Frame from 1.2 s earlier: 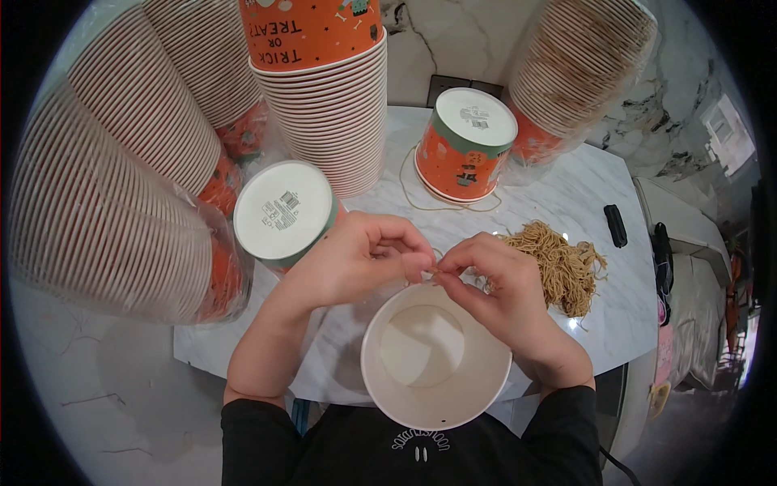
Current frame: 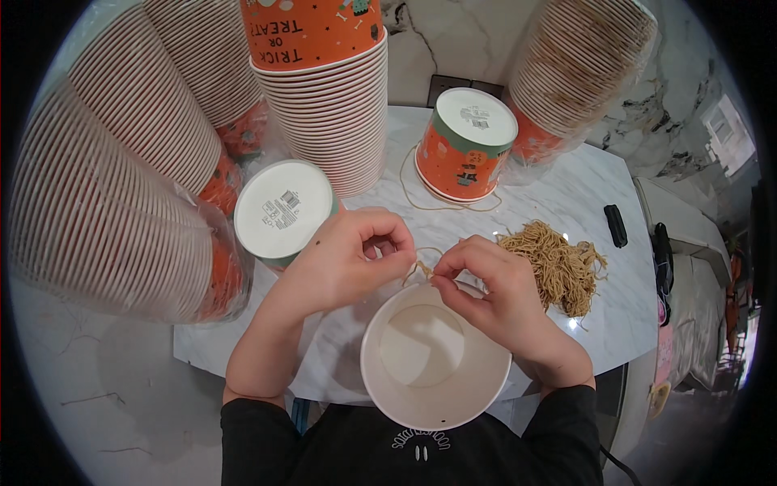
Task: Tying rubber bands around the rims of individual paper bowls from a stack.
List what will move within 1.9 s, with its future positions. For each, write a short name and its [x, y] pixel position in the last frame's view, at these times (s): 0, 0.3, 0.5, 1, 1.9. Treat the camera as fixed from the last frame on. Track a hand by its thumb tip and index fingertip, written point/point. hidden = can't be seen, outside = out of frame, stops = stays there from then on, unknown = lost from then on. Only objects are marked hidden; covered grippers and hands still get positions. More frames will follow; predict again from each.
piece of tan twine: [424, 267] [430, 273] [427, 276] [425, 285] [418, 281]
left hand: [409, 263]/[405, 260] [416, 272]/[419, 258] [417, 281]/[417, 268] [409, 285]/[413, 276] [409, 278]/[411, 269]
right hand: [439, 286]/[446, 275] [438, 286]/[446, 275] [439, 286]/[447, 275] [438, 294]/[442, 282] [428, 298]/[434, 289]

